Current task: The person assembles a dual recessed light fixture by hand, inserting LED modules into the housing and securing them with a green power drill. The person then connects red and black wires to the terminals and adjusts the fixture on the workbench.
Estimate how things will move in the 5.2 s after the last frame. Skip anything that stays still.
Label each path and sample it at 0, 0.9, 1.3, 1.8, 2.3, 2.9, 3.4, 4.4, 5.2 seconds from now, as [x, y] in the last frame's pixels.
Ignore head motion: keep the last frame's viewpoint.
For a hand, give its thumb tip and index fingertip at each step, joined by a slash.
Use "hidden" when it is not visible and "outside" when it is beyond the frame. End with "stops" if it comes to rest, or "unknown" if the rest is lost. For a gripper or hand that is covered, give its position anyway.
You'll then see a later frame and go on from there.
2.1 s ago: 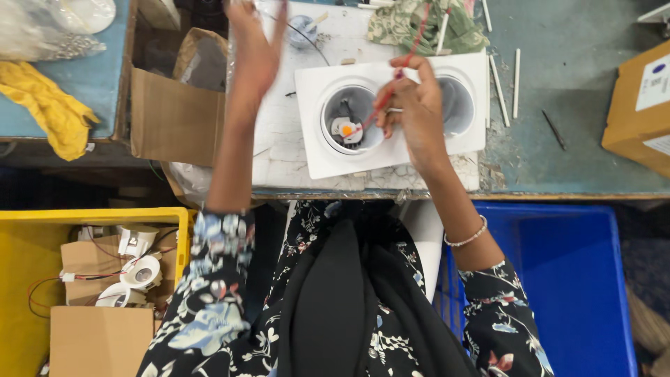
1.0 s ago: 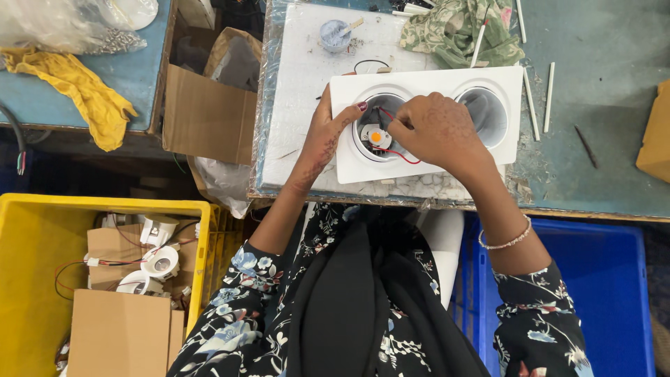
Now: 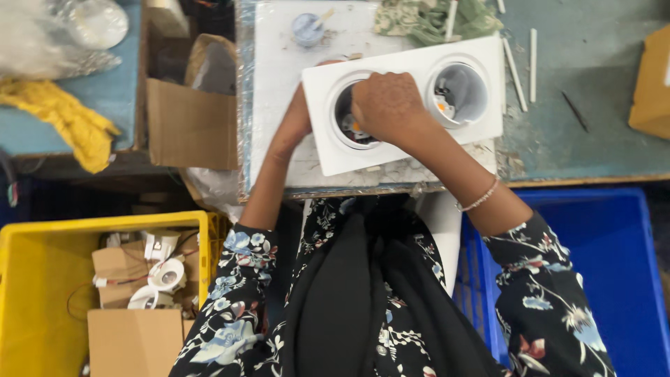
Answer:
white dual recessed light fixture: [404, 105] [416, 106] [421, 139] [410, 132] [410, 100] [404, 130] [397, 127] [399, 135] [399, 135]
thin white wire sleeve: [533, 65] [531, 55] [547, 21] [513, 28] [497, 12] [497, 20] [435, 3] outside outside
red and black LED wires: [354, 91] [341, 52] [375, 85] [298, 96] [298, 96] [298, 96] [329, 50] [371, 34] [367, 33]
left hand: [345, 86]/[346, 63] [334, 48]/[345, 71] [367, 62]/[372, 78] [351, 161]/[349, 105] [363, 157]/[345, 109] [323, 118]/[336, 113] [328, 79]/[347, 80] [380, 16]/[399, 26] [379, 14]/[397, 24]
right hand: [359, 104]/[371, 105] [534, 82]/[543, 86] [534, 44]/[532, 47] [507, 48]/[510, 49] [495, 30]/[523, 8] [491, 33]/[495, 30] [433, 3]/[429, 8] outside outside

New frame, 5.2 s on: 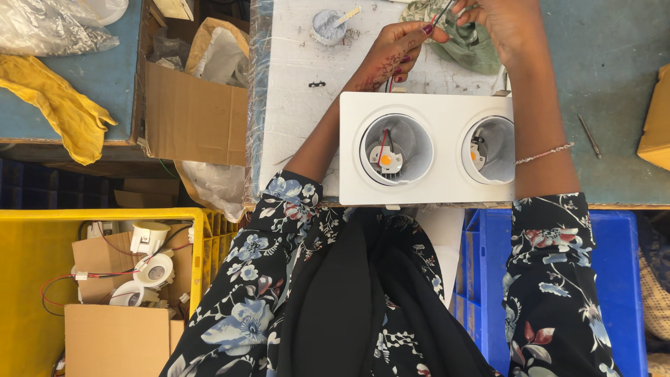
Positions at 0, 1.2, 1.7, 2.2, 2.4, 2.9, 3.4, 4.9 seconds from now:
white dual recessed light fixture: [434, 149] [434, 149] [423, 145] [423, 137] [424, 138] [430, 141] [421, 129] [429, 145]
thin white wire sleeve: [445, 10] [441, 23] [388, 52] [382, 75] stops
red and black LED wires: [414, 47] [412, 66] [377, 130] [380, 137] stops
left hand: [427, 30]/[442, 41] [407, 77]/[411, 64] [337, 76]/[374, 74] [347, 96]/[357, 97] [355, 92]/[373, 99] [360, 120]/[387, 107] [377, 106]/[393, 104] [375, 100]/[393, 104]
right hand: outside [419, 58]/[419, 60] [416, 104]/[434, 106] [414, 98]/[432, 98] [417, 99]/[432, 94] [416, 98]/[433, 96] [410, 92]/[425, 88] [419, 102]/[435, 106]

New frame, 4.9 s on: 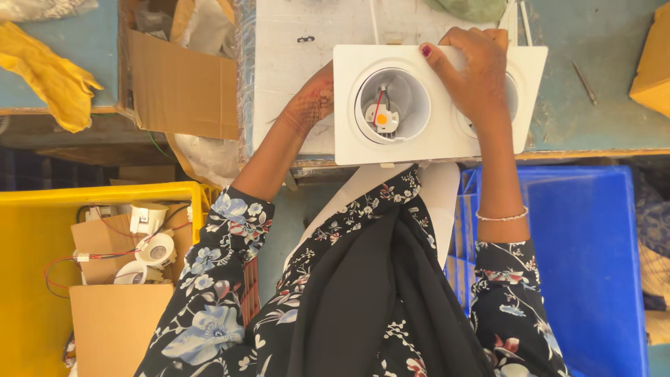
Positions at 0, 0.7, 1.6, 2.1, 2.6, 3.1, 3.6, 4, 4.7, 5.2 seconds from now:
white dual recessed light fixture: [437, 103] [438, 107] [431, 104] [432, 101] [405, 106] [404, 110] [410, 118] [410, 120] [414, 103] [409, 93]
left hand: [377, 55]/[397, 58] [364, 70]/[366, 60] [370, 63]/[384, 65] [331, 84]/[326, 70] [340, 121]/[332, 86] [346, 124]/[337, 89] [351, 123]/[344, 98] [352, 125]/[343, 96] [356, 127]/[340, 83] [360, 113]/[311, 53]
right hand: [426, 54]/[444, 58] [427, 59]/[446, 67] [423, 55]/[438, 62] [441, 47]/[452, 25] [392, 187]/[394, 187] [390, 186]/[389, 175] [310, 186]/[313, 167] [290, 212]/[284, 204] [441, 203]/[435, 201] [482, 138]/[484, 134]

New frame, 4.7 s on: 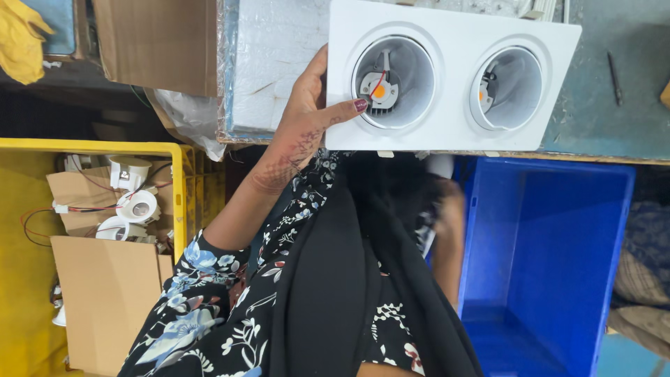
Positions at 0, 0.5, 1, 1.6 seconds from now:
white dual recessed light fixture: [446, 82] [447, 75] [439, 39] [441, 38]
left hand: [368, 108]/[353, 41] [378, 95]/outside [373, 8]/[371, 10] [351, 34]/[354, 12]
right hand: [443, 184]/[437, 181] [520, 137]/[524, 133] [404, 20]/outside [400, 17]/outside

